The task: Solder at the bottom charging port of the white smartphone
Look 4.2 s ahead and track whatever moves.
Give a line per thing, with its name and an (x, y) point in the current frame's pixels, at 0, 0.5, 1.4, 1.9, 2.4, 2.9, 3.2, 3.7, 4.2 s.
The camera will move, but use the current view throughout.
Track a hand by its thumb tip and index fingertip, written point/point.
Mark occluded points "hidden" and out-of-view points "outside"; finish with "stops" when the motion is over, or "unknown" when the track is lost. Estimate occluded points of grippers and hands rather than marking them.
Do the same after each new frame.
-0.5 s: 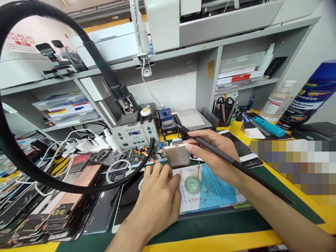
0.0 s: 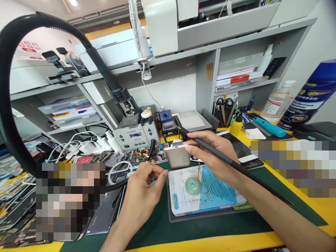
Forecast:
left hand: (167, 171)/(164, 179) (170, 152)/(172, 154) (182, 145)/(187, 146) (180, 144)/(186, 144) (178, 146)/(187, 144) (176, 149)/(184, 147) stops

